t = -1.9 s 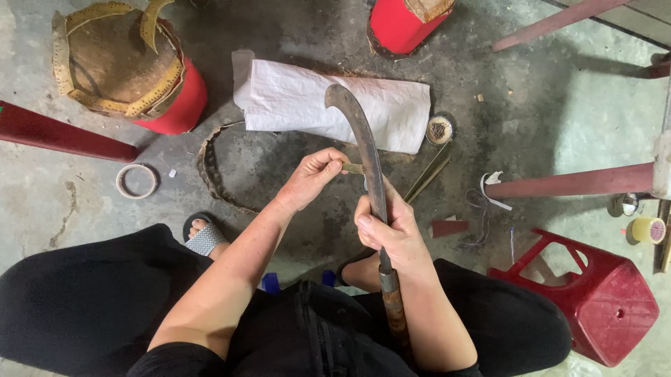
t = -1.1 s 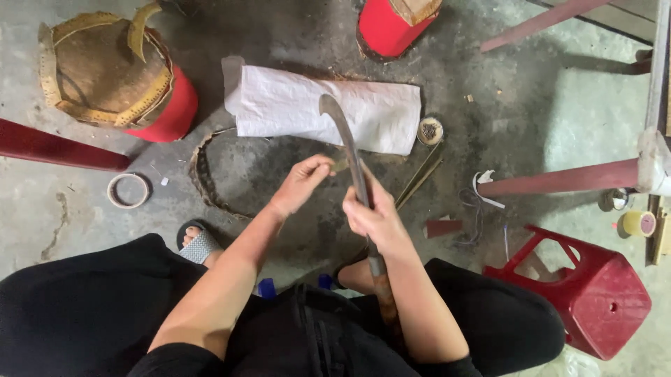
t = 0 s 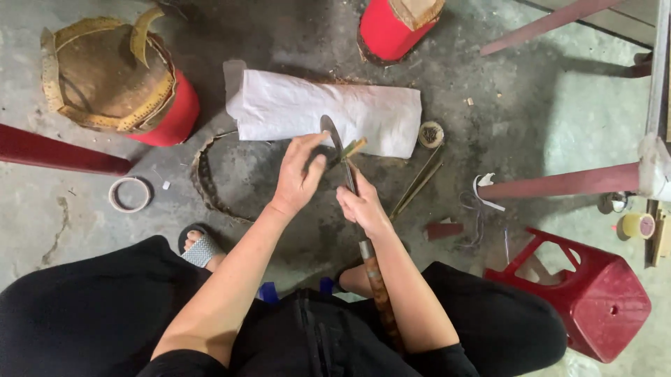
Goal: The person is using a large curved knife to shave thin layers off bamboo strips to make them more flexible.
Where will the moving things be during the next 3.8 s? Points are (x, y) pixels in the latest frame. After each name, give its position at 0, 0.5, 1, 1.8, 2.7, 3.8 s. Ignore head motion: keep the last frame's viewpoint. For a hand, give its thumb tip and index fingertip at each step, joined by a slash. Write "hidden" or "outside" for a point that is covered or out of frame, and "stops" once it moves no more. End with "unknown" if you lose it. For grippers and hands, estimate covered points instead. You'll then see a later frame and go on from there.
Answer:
large curved knife with wooden handle: (359, 215) (345, 216) (338, 233) (353, 238) (396, 236) (440, 226)
green-skinned bamboo strip: (346, 153) (334, 140) (324, 159) (155, 91) (322, 201) (342, 176)
thin bamboo strip: hidden hidden hidden (197, 92) (316, 228) (316, 228)
left hand: (322, 156)/(326, 134) (349, 160)/(335, 134) (334, 155)/(326, 144) (81, 23)/(99, 39) (350, 202)/(378, 203) (308, 182)/(315, 179)
right hand: (340, 189)/(339, 161) (327, 188)/(323, 179) (316, 197)/(322, 178) (333, 194)/(344, 173) (406, 192)/(383, 155) (464, 177)/(443, 150)

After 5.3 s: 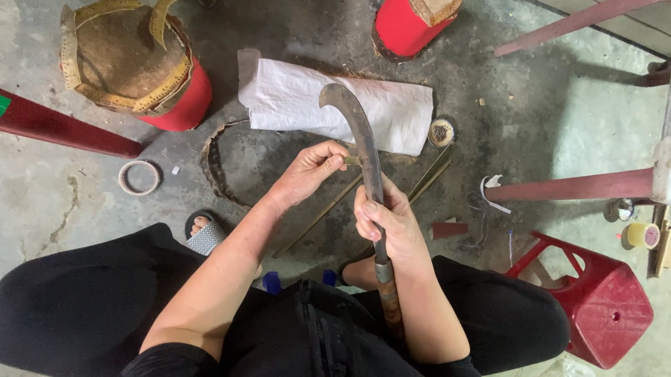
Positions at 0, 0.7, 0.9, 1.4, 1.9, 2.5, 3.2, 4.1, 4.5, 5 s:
large curved knife with wooden handle: (376, 215) (375, 216) (372, 218) (378, 217) (379, 222) (381, 219) (406, 225) (398, 227) (405, 229) (393, 228)
green-skinned bamboo strip: (351, 160) (350, 161) (347, 159) (351, 163) (349, 160) (349, 164) (352, 161) (361, 166) (365, 166) (366, 168)
left hand: (344, 156)/(353, 160) (341, 157)/(348, 164) (343, 158)/(348, 165) (347, 160)/(353, 167) (341, 158)/(349, 160) (342, 167)/(350, 172) (343, 159)/(351, 167) (351, 164)/(357, 178) (357, 167)/(360, 181) (357, 166)/(367, 174)
right hand: (364, 204)/(358, 179) (356, 201)/(359, 191) (351, 197)/(357, 194) (355, 205)/(360, 162) (358, 193)/(360, 188) (364, 191)/(367, 184) (389, 202)/(391, 190) (380, 205)/(383, 215) (389, 200)/(396, 225) (378, 209)/(381, 220)

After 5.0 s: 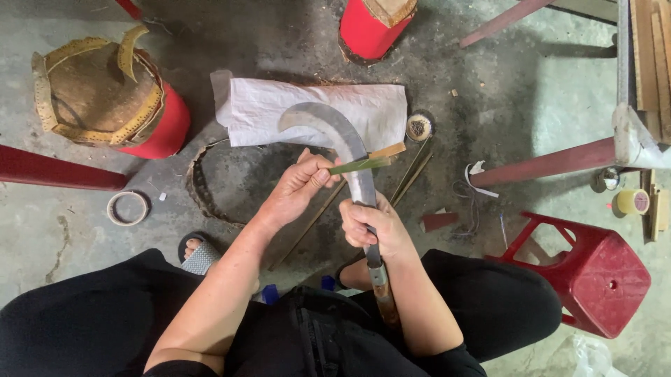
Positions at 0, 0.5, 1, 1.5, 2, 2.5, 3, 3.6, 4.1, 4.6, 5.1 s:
large curved knife with wooden handle: (369, 224) (397, 219) (393, 220) (385, 220) (368, 218) (379, 210) (368, 165) (337, 100) (347, 91) (350, 126) (360, 133)
green-skinned bamboo strip: (338, 170) (359, 165) (365, 164) (358, 163) (374, 160) (393, 147) (371, 66) (350, 44) (359, 53) (361, 64) (405, 73)
left hand: (328, 169)/(340, 176) (317, 167)/(322, 182) (319, 166)/(323, 181) (321, 166)/(327, 183) (325, 166)/(333, 178) (317, 168)/(322, 188) (300, 161)/(295, 140) (324, 110)/(318, 104) (326, 95)/(321, 89) (315, 115)/(310, 104) (305, 87)/(309, 116)
right hand: (352, 207)/(356, 217) (378, 188)/(389, 214) (373, 189)/(382, 205) (370, 193)/(377, 214) (343, 193)/(343, 192) (358, 183)/(364, 196) (349, 102)/(356, 123) (323, 68)/(327, 78) (329, 71)/(333, 84) (334, 95)/(335, 95) (339, 111)/(349, 133)

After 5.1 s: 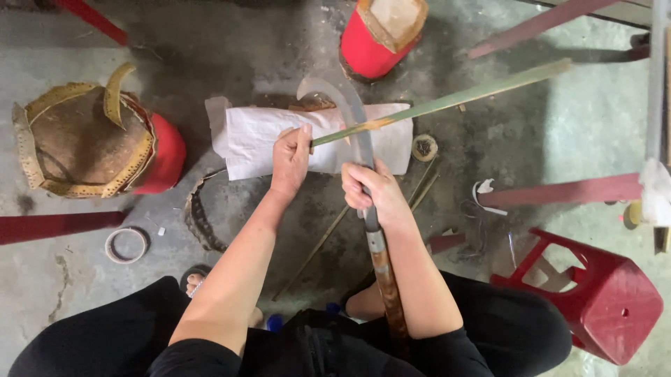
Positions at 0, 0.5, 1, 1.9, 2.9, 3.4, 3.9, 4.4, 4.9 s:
large curved knife with wooden handle: (370, 209) (395, 259) (419, 302) (362, 290) (339, 277) (316, 260) (337, 297) stops
green-skinned bamboo strip: (414, 112) (452, 139) (453, 112) (416, 103) (342, 154) (273, 147) (311, 157) (328, 169) (93, 168)
pale yellow flexible bamboo strip: hidden hidden hidden hidden hidden (288, 163) (313, 183) (368, 183) (239, 191)
left hand: (308, 128)/(311, 156) (321, 156)/(323, 187) (332, 188)/(330, 217) (326, 188)/(327, 216) (352, 181)/(340, 179) (296, 183)/(301, 168) (305, 205)/(312, 196) (320, 236)/(332, 212) (96, 146)/(121, 126)
right hand: (345, 166)/(356, 190) (361, 212)/(372, 233) (375, 228)/(385, 253) (329, 236)/(333, 236) (309, 230)/(305, 205) (300, 259)/(308, 233) (362, 159)/(369, 133) (433, 131)/(437, 131) (354, 235)/(334, 225)

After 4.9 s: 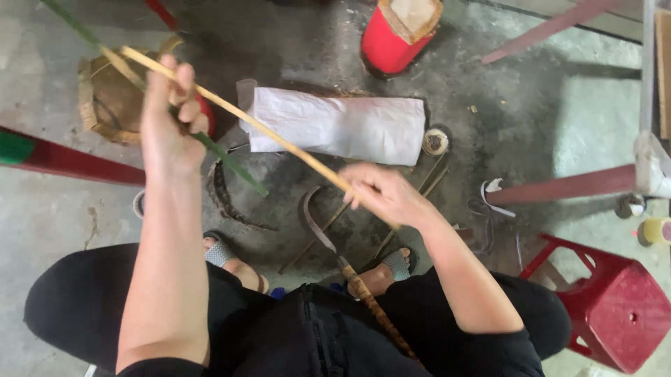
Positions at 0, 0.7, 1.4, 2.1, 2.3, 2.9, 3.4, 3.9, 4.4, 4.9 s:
green-skinned bamboo strip: (147, 89) (233, 103) (301, 107) (305, 107) (300, 106) (307, 117) (306, 122) (334, 139) (318, 147) (337, 176)
pale yellow flexible bamboo strip: (262, 128) (316, 159) (323, 153) (324, 143) (345, 146) (351, 142) (343, 156) (369, 159) (371, 159) (388, 180)
left hand: (152, 70)/(173, 58) (240, 103)/(271, 107) (323, 152)/(305, 106) (322, 149)/(304, 107) (324, 154)/(312, 117) (324, 151)/(335, 159) (316, 154)/(324, 166) (337, 172)/(342, 184) (326, 162)/(331, 172) (345, 185)/(349, 195)
right hand: (360, 185)/(343, 175) (353, 184)/(359, 202) (331, 168)/(323, 183) (322, 172)/(319, 193) (328, 172)/(329, 185) (323, 170)/(329, 171) (367, 148)/(385, 118) (405, 131)/(393, 117) (438, 156)/(398, 118) (440, 150)/(420, 124)

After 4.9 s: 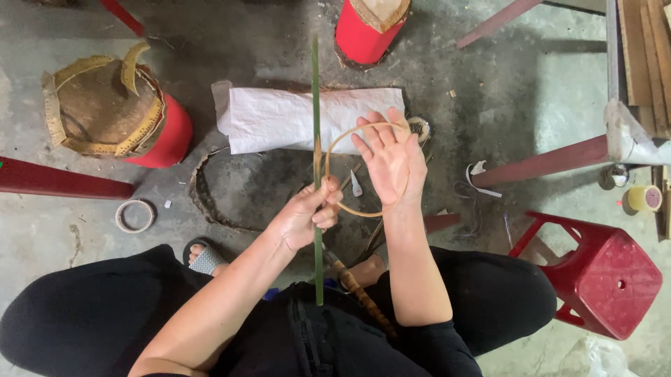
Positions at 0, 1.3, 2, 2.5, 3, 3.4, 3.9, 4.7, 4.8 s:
green-skinned bamboo strip: (317, 170) (290, 140) (279, 138) (281, 142) (266, 141) (270, 139) (299, 137) (300, 134) (304, 126)
pale yellow flexible bamboo strip: (369, 170) (316, 148) (323, 134) (341, 126) (367, 177) (364, 177) (402, 156) (395, 154) (401, 150)
narrow brownish bamboo strip: (411, 174) (411, 174) (411, 174) (411, 174) (411, 174) (411, 174) (411, 174) (408, 182) (416, 159)
left hand: (325, 177)/(331, 187) (307, 161)/(307, 175) (299, 151)/(303, 149) (276, 150)/(294, 142) (274, 154)/(275, 143) (278, 154)/(276, 136) (304, 154)/(306, 139) (301, 148)/(309, 136) (305, 138)/(310, 123)
right hand: (416, 135)/(394, 110) (300, 175)/(298, 156) (307, 166)/(303, 153) (327, 158)/(323, 149) (344, 195)/(345, 193) (366, 205)/(367, 203) (373, 219)/(395, 212) (356, 203)/(364, 196) (358, 196)/(364, 190)

